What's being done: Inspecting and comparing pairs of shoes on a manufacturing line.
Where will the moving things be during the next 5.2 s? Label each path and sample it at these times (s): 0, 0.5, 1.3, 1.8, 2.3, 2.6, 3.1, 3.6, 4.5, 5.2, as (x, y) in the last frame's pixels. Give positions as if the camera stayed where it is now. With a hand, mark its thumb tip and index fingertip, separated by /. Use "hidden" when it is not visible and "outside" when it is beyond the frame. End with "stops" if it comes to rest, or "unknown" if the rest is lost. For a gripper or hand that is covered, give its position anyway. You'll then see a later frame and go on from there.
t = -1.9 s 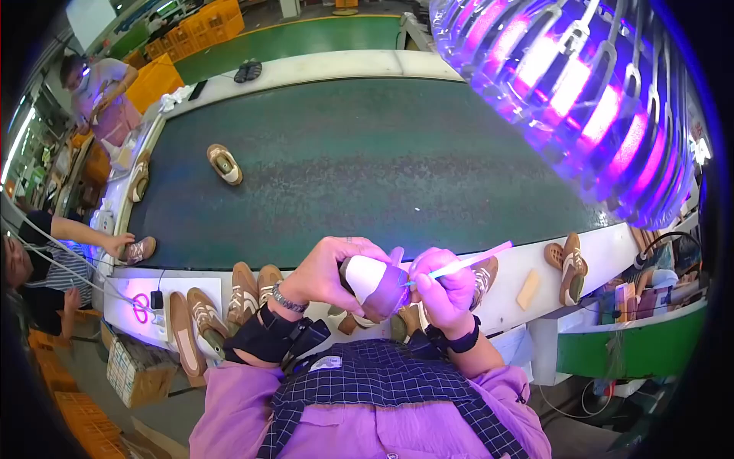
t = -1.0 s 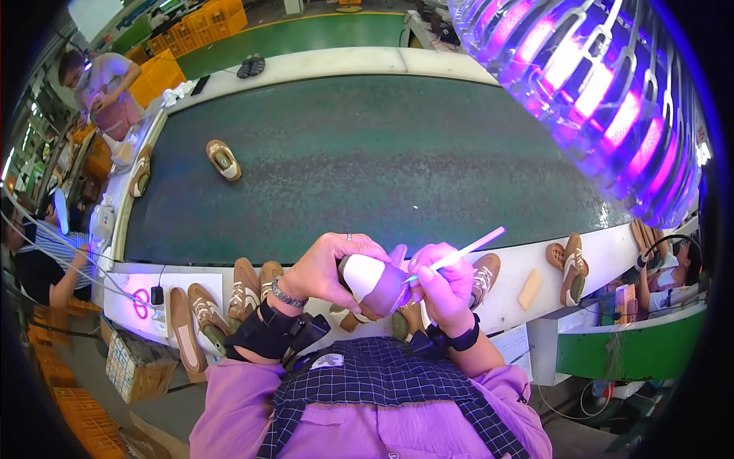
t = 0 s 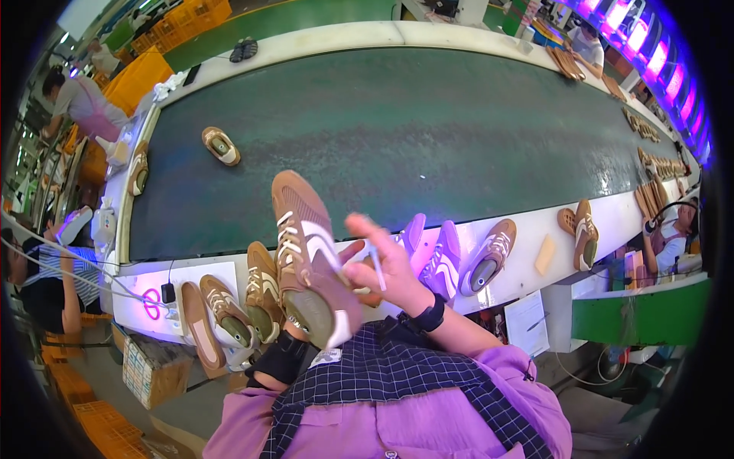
brown and white sneaker: (312, 262) (308, 258) (337, 225) (343, 229) (339, 231) (338, 232) (326, 237) (221, 201) stops
brown and white sneaker: (405, 241) (387, 263) (458, 222) (460, 225) (455, 226) (453, 226) (444, 226) (338, 163) (271, 122) (271, 122)
brown and white sneaker: (291, 262) (291, 262) (291, 262) (291, 262) (291, 262) (291, 262) (291, 262) (291, 262) (343, 267) (361, 237)
brown and white sneaker: (443, 264) (443, 264) (443, 264) (443, 264) (443, 264) (443, 264) (443, 264) (443, 264) (421, 264) (439, 226)
left hand: (297, 260)/(331, 254) (288, 256)/(318, 244) (318, 227)/(334, 215) (327, 231)/(341, 219) (324, 232)/(338, 221) (323, 232)/(338, 222) (314, 237)/(327, 226) (210, 212)/(221, 214) (332, 281)/(322, 275) (291, 245)/(329, 235)
right hand: (359, 265)/(354, 233) (382, 265)/(391, 259) (467, 227)/(460, 212) (470, 229)/(463, 219) (467, 230)/(460, 219) (462, 231)/(458, 220) (448, 231)/(445, 218) (352, 150)/(334, 151) (419, 268)/(434, 256) (407, 222)/(379, 221)

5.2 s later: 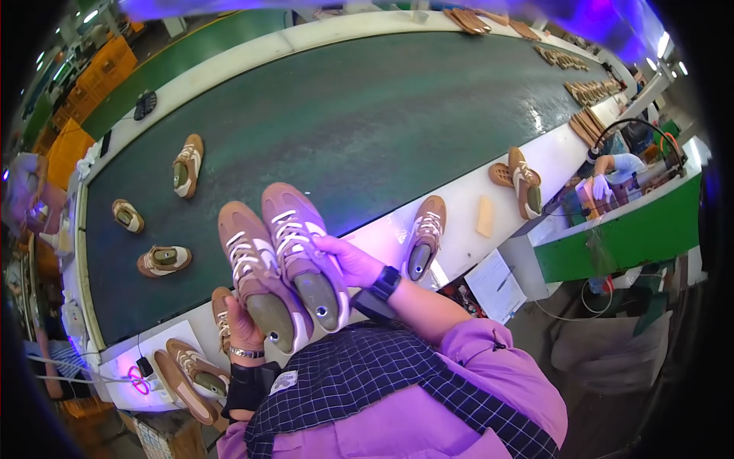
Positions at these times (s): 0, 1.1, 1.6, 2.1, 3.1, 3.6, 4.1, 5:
brown and white sneaker: (260, 275) (246, 276) (242, 279) (231, 283) (274, 308) (304, 318) stops
brown and white sneaker: (306, 255) (351, 231) (354, 233) (355, 233) (359, 256) (360, 253) (346, 254) (359, 239)
brown and white sneaker: (222, 318) (222, 318) (222, 318) (222, 318) (222, 318) (236, 324) (264, 316) (254, 281)
left hand: (220, 293)/(252, 271) (248, 280)/(248, 263) (248, 281)/(249, 263) (248, 282)/(246, 265) (297, 299)/(303, 294) (253, 333)/(244, 335) (270, 315)/(272, 308) (240, 286)/(254, 269)
right hand: (317, 238)/(292, 244) (370, 225)/(360, 210) (370, 229)/(362, 214) (369, 230)/(360, 216) (374, 245)/(363, 234) (376, 243)/(364, 234) (360, 244)/(348, 231) (377, 235)/(365, 220)

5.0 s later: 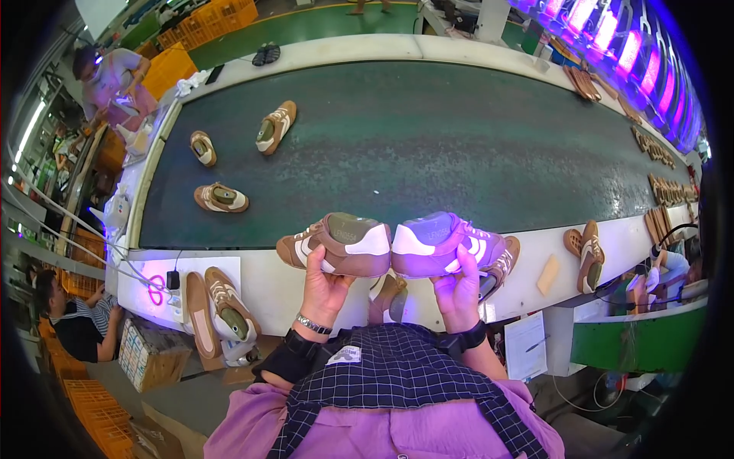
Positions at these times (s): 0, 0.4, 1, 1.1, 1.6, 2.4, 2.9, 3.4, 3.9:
brown and white sneaker: (388, 298) (388, 298) (388, 298) (388, 298) (388, 298) (388, 298) (388, 298) (384, 270) (320, 256)
brown and white sneaker: (445, 246) (442, 246) (442, 245) (446, 245) (447, 239) (349, 163) (307, 132) stops
brown and white sneaker: (337, 244) (335, 247) (331, 248) (330, 248) (323, 248) (253, 190) stops
brown and white sneaker: (500, 266) (500, 266) (500, 266) (500, 266) (500, 266) (500, 266) (500, 266) (484, 273) (400, 236)
left hand: (319, 244)/(335, 236) (319, 247)/(333, 238) (318, 250)/(330, 240) (317, 250)/(329, 239) (315, 250)/(324, 238) (252, 234)/(251, 230) (361, 290)/(356, 282) (367, 277)/(373, 270) (319, 274)/(353, 252)
right hand: (463, 248)/(455, 231) (458, 247)/(452, 232) (457, 249)/(448, 235) (457, 248)/(450, 234) (454, 245)/(453, 231) (383, 145)/(360, 148) (437, 251)/(459, 240) (483, 287)/(489, 276) (430, 286)/(426, 237)

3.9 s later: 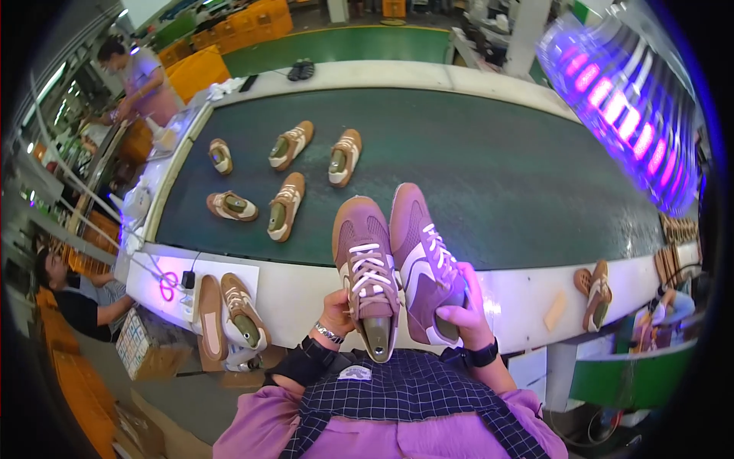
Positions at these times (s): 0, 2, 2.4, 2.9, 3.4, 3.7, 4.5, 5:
brown and white sneaker: (367, 275) (364, 257) (364, 256) (359, 254) (356, 253) (386, 275) (393, 299) (392, 308)
brown and white sneaker: (427, 264) (460, 266) (458, 265) (460, 266) (466, 263) (465, 274) (472, 293) (472, 293)
left hand: (342, 292)/(376, 274) (349, 264)/(358, 255) (350, 264)/(359, 256) (349, 267)/(354, 257) (347, 268)/(351, 256) (362, 279)/(379, 271) (345, 286)/(383, 301) (345, 303)/(376, 315)
right hand: (447, 312)/(447, 266) (462, 267)/(458, 256) (461, 267)/(457, 255) (460, 271)/(458, 260) (459, 271)/(467, 254) (469, 283)/(469, 268) (518, 295)/(535, 291) (588, 308)/(596, 308)

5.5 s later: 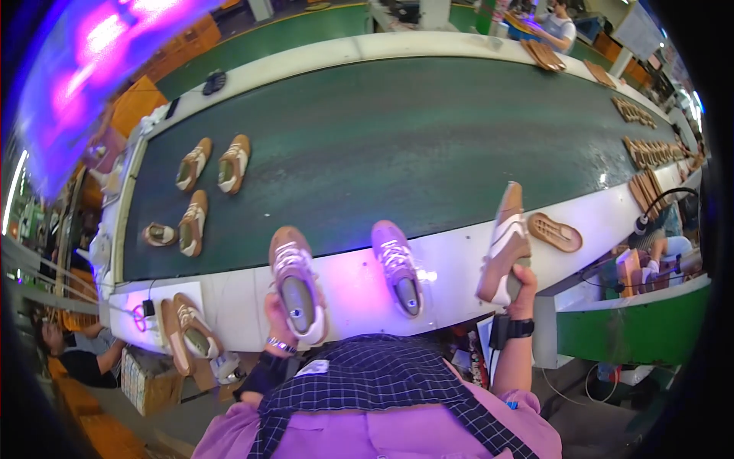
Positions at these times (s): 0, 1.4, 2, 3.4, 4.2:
brown and white sneaker: (298, 285) (271, 270) (273, 270) (268, 268) (302, 288)
brown and white sneaker: (506, 244) (355, 260) (357, 257) (367, 255) (353, 278)
left hand: (273, 293)/(315, 276) (255, 274)/(268, 260) (258, 274)/(272, 261) (259, 273)/(266, 258) (279, 288)/(306, 277)
right hand: (516, 268)/(508, 253) (376, 253)/(373, 236) (377, 252)/(375, 237) (381, 255)/(381, 240) (363, 277)/(373, 265)

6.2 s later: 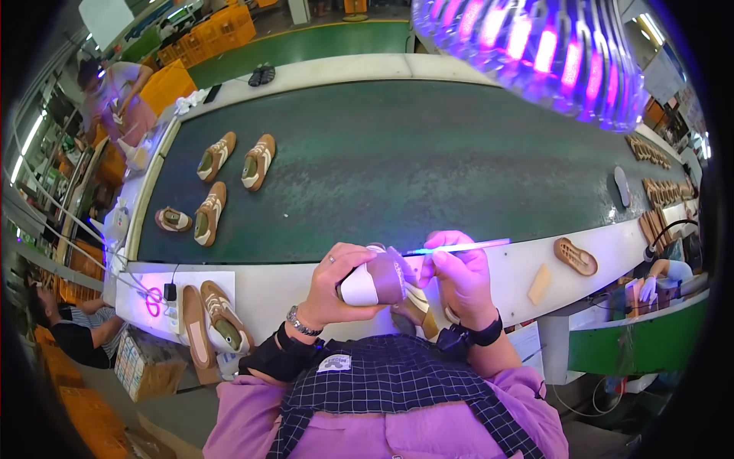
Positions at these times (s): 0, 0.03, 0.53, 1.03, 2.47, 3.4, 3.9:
brown and white sneaker: (374, 279) (376, 278) (409, 272) (404, 267) stops
thin white pen: (459, 248) (462, 246) (482, 232) (470, 223) (474, 233) (478, 239) (479, 247)
left hand: (379, 300)/(375, 256) (382, 299)/(378, 255) (408, 296)/(414, 249) (405, 289)/(410, 242) (404, 287)/(408, 242) unknown
right hand: (438, 246)/(427, 242) (442, 248)/(432, 243) (443, 248)/(445, 243) (435, 239)/(436, 234) (433, 246)/(435, 242) (438, 248)/(439, 246) (438, 252)/(439, 250)

